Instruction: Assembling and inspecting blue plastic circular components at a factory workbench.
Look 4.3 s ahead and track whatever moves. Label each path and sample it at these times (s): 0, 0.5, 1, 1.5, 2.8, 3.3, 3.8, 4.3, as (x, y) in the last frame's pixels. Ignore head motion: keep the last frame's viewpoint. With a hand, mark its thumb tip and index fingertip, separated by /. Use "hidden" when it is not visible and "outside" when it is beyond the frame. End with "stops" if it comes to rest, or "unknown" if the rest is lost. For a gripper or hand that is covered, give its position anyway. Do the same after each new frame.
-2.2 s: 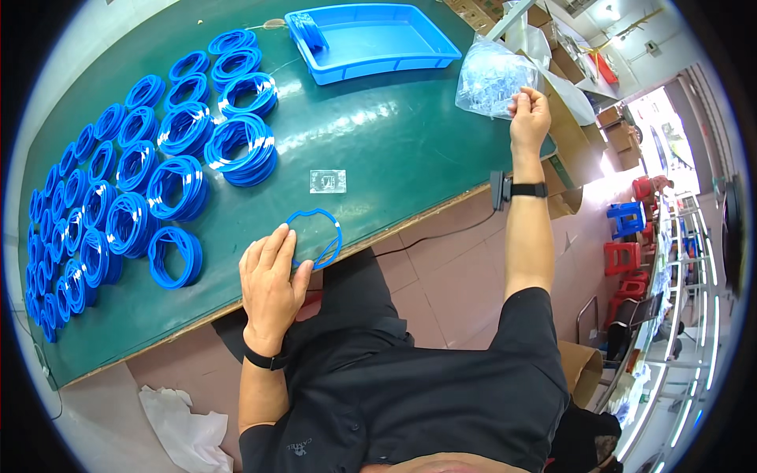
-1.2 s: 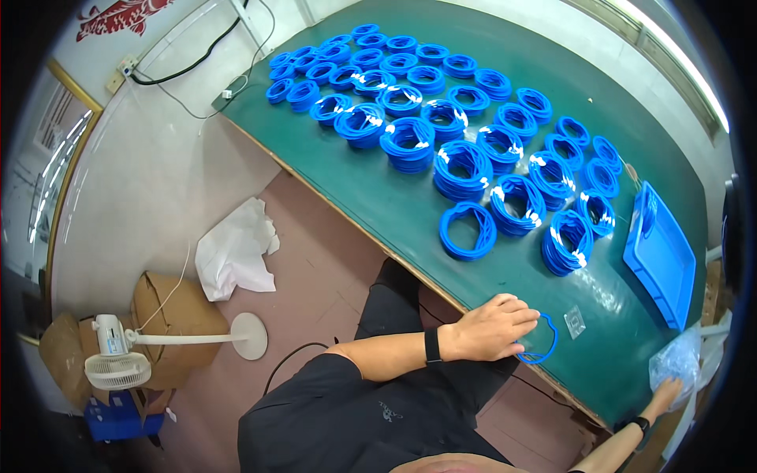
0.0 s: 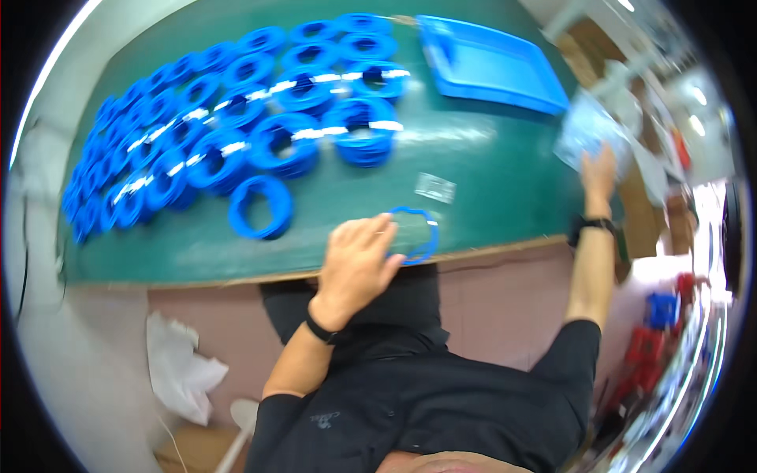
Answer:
single blue plastic ring: (408, 236) (408, 237) (409, 235) (410, 239) (265, 202) (263, 201) (266, 198) (273, 196)
left hand: (397, 258)/(391, 226) (391, 258)/(389, 225) (394, 258)/(391, 225) (401, 269)/(404, 260) (283, 230)/(275, 224) (288, 225)/(281, 214) (290, 217)/(286, 209) (295, 220)/(291, 207)
right hand: (583, 152)/(602, 139) (585, 159)/(604, 147) (483, 214)/(487, 194) (444, 242)/(443, 228) (450, 231)/(450, 224) (452, 226)/(451, 218) (455, 221)/(453, 213) (458, 226)/(455, 220)

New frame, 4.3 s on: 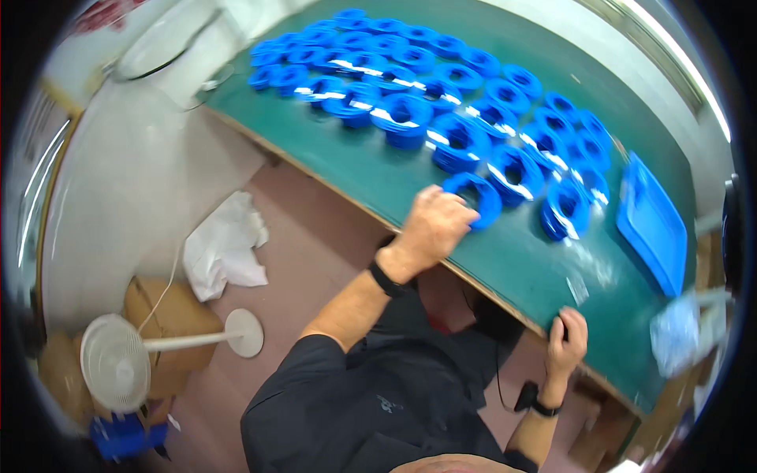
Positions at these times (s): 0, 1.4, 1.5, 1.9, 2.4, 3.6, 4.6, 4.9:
small clear plastic packet: (577, 289) (589, 272) (591, 273) (590, 274) (592, 272) (590, 269) (625, 298) (627, 301)
left hand: (464, 228)/(472, 217) (443, 230)/(451, 197) (444, 229)/(456, 196) (450, 237)/(457, 204) (453, 232)/(452, 202) (424, 217)/(420, 194) (495, 262)/(499, 247) (495, 268)/(498, 253)
right hand: (559, 319)/(561, 313) (579, 286)/(591, 273) (578, 289)/(593, 275) (575, 293)/(592, 279) (576, 284)/(595, 272) (551, 293)/(575, 273) (600, 298)/(618, 285) (624, 233)/(632, 222)

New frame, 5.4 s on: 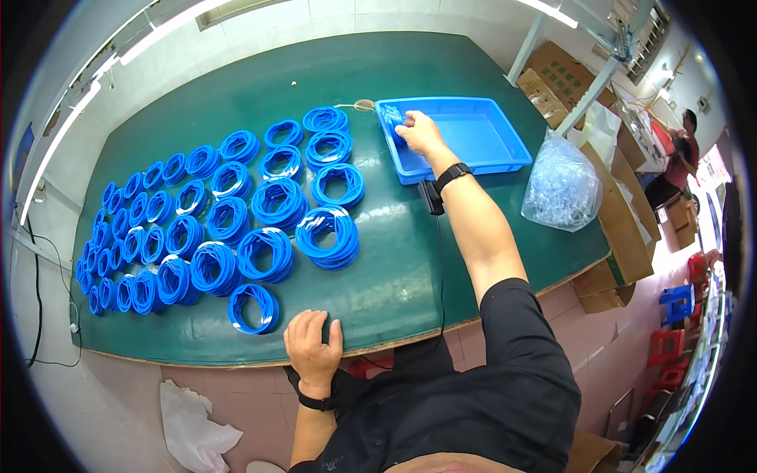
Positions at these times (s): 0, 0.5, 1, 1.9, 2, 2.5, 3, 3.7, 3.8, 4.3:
bunch of blue plastic rings: (395, 124) (400, 124) (419, 131) (375, 310) (375, 310) (369, 311) (392, 304) (417, 238) (416, 239) (412, 250)
left hand: (335, 324)/(324, 315) (335, 323)/(325, 314) (334, 323)/(325, 316) (362, 320)/(340, 289) (362, 321)/(342, 290) (358, 319)/(341, 289) (375, 313)/(360, 280) (370, 319)/(364, 301) stops
right hand: (394, 128)/(406, 112) (398, 121)/(403, 106) (423, 140)/(426, 116) (385, 338)/(369, 330) (385, 337)/(368, 330) (383, 336)/(376, 319) (394, 279)/(383, 267) (416, 226)/(426, 201) (408, 244)/(416, 212) (401, 275)/(401, 236)

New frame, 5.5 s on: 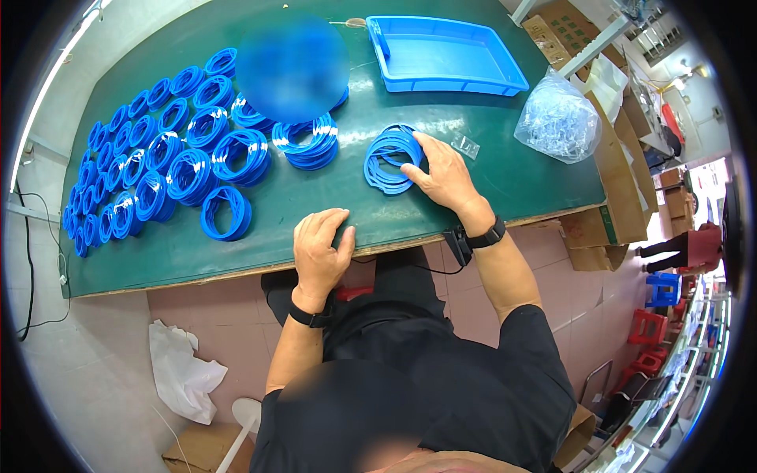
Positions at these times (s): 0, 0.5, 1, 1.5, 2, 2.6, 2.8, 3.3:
bunch of blue plastic rings: (393, 160) (397, 148) stops
left hand: (350, 230)/(346, 214) (349, 230)/(345, 214) (352, 228)/(348, 213) (365, 227)/(359, 213) (364, 222)/(359, 215) (359, 240)/(354, 232) (345, 259)/(342, 251) (197, 273)/(191, 267)
right hand: (403, 168)/(414, 134) (405, 152)/(413, 123) (399, 180)/(404, 149) (411, 201)/(409, 173) (396, 212)/(393, 200) (389, 216)/(387, 206) (389, 217)/(387, 206) (336, 259)/(328, 254)

